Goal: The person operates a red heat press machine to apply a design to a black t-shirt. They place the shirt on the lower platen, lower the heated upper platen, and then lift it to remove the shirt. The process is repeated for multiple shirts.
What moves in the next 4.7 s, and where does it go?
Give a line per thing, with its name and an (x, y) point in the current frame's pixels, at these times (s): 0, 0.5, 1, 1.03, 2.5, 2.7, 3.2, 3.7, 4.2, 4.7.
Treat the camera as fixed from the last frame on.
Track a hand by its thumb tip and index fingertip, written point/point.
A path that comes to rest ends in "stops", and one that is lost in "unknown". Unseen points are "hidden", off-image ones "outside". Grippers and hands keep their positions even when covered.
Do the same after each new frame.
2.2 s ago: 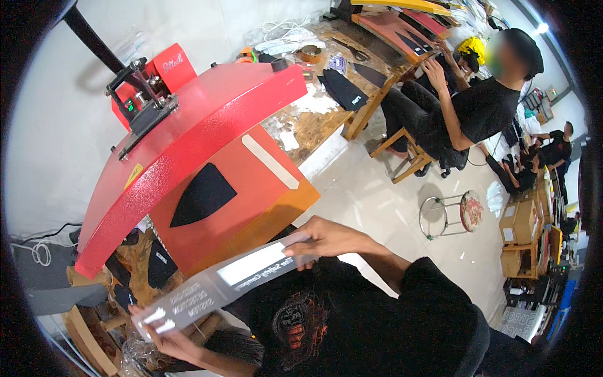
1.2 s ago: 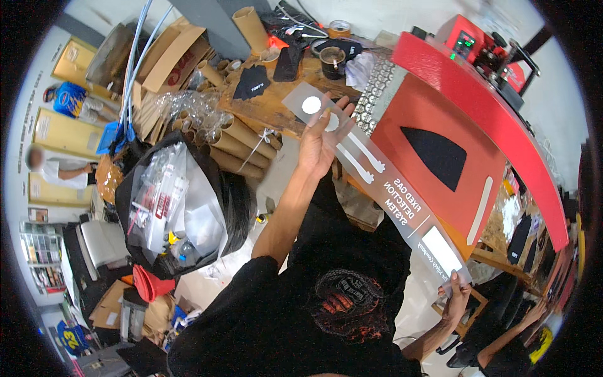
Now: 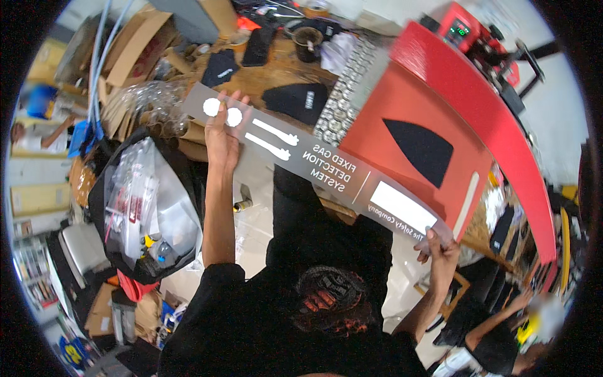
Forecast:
long clear printed transfer film: (322, 167) (264, 113) (288, 100) (288, 99) (290, 82) stops
white pointed guide strip: (466, 205) (466, 205) (466, 205) (466, 205) (466, 205) (466, 205) (468, 208) (436, 181) stops
left hand: (224, 104)/(227, 94) (199, 120)/(205, 121) (232, 111)/(237, 114) (231, 109)/(237, 112) (273, 153)/(278, 141) (287, 138)/(294, 123) (418, 158)/(429, 151) (426, 177)/(434, 155) (424, 182)/(437, 157) (421, 182)/(436, 156)
right hand: (429, 228)/(424, 229) (359, 75)/(363, 75) (337, 185)/(336, 158) (341, 197)/(341, 172) (462, 243)/(463, 239) (460, 234)/(462, 235) (460, 218)/(461, 221) (433, 190)/(435, 183) (431, 195)/(435, 188) (429, 203)/(437, 191)

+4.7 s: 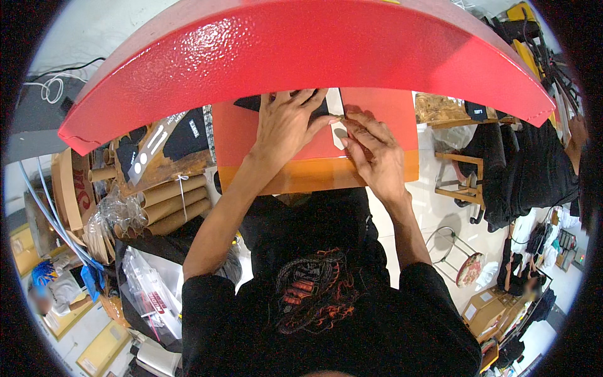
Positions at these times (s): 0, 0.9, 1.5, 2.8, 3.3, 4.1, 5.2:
small white TOBY'S logo transfer: hidden hidden hidden hidden hidden (335, 96) (323, 98)
left hand: (329, 122)/(325, 86) (329, 118)/(316, 86) (188, 178)/(176, 159) (246, 175)/(246, 152) (254, 161)/(254, 141) (291, 110)/(300, 89) (314, 123)/(320, 101)
right hand: (349, 139)/(347, 122) (343, 107)/(338, 98) (418, 91)/(419, 86) (424, 89)/(425, 85) (431, 89)/(431, 81) (354, 85)/(354, 78) (350, 98)/(348, 86)

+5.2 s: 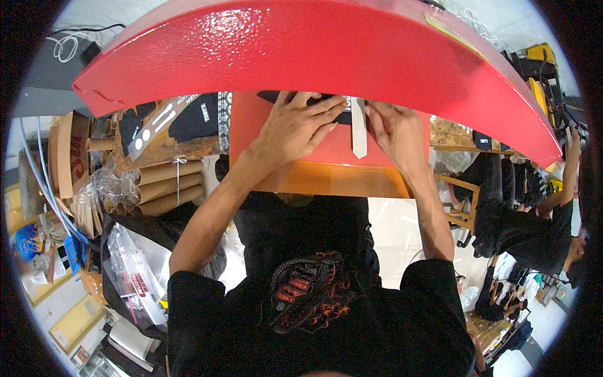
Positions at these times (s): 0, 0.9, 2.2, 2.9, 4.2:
white pointed guide strip: (359, 125) (362, 124) (392, 125) (359, 133) (357, 135)
right hand: (372, 110)/(371, 97) (356, 149)/(367, 125) (389, 131)/(397, 122) (368, 145)/(366, 126) (368, 145)/(365, 129)

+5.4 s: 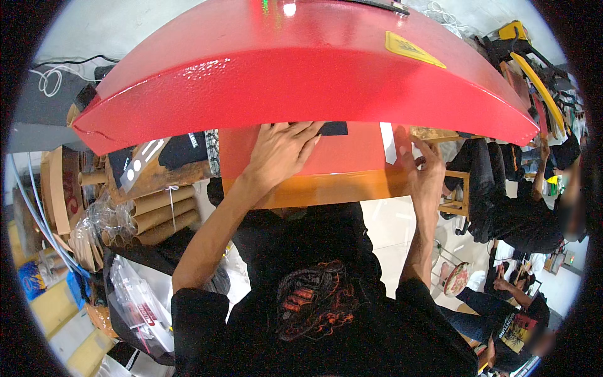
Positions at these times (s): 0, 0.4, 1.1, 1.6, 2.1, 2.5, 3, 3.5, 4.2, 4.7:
small white TOBY'S logo transfer: hidden (330, 118) (329, 119) (326, 104) (326, 105) (328, 107) stops
red heat press upper platen with black lever: (309, 66) (309, 66) (309, 66) (309, 66) (309, 66) (309, 66) (309, 66) (328, 44) (330, 105) (369, 98)
left hand: (314, 141)/(321, 120) (314, 139)/(323, 117) (316, 140)/(325, 116) (316, 143)/(319, 116) (316, 142)/(319, 117) (275, 148)/(275, 120) (189, 234)/(177, 220) (170, 324)/(103, 264) (394, 199)/(375, 183) (347, 223)/(346, 167)
right hand: (405, 150)/(407, 139) (337, 111)/(335, 99) (342, 126)/(337, 114) (333, 121)/(332, 109) (334, 120)/(329, 105) (336, 111)/(334, 104) (491, 200)/(500, 140) unknown

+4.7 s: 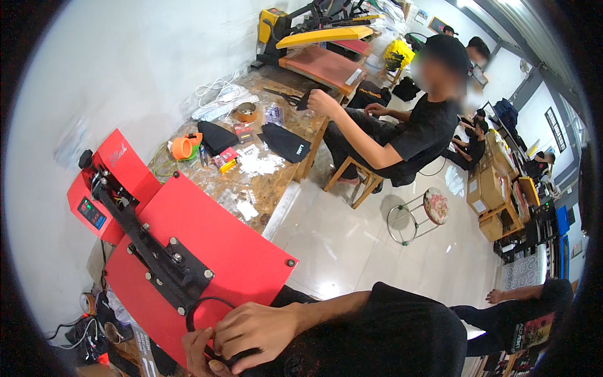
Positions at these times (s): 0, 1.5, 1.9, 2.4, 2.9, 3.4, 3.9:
black triangular fabric panel: (185, 288) (185, 288) (188, 287) (197, 298) (184, 374) (169, 343) hidden
small white TOBY'S logo transfer: (191, 278) (191, 278) (191, 278) (203, 302) (182, 370) (168, 339) hidden
red heat press upper platen with black lever: (193, 259) (135, 287) stops
left hand: (219, 356)/(205, 325) (181, 333)/(166, 327) (198, 304)/(192, 297) (181, 306)/(185, 297) outside (160, 359)/(160, 363) (236, 362)/(230, 360)
right hand: (244, 369)/(241, 353) outside/(82, 333) (208, 288)/(203, 278) (216, 316)/(203, 303) (173, 365)/(176, 359) (154, 336)/(152, 331) outside

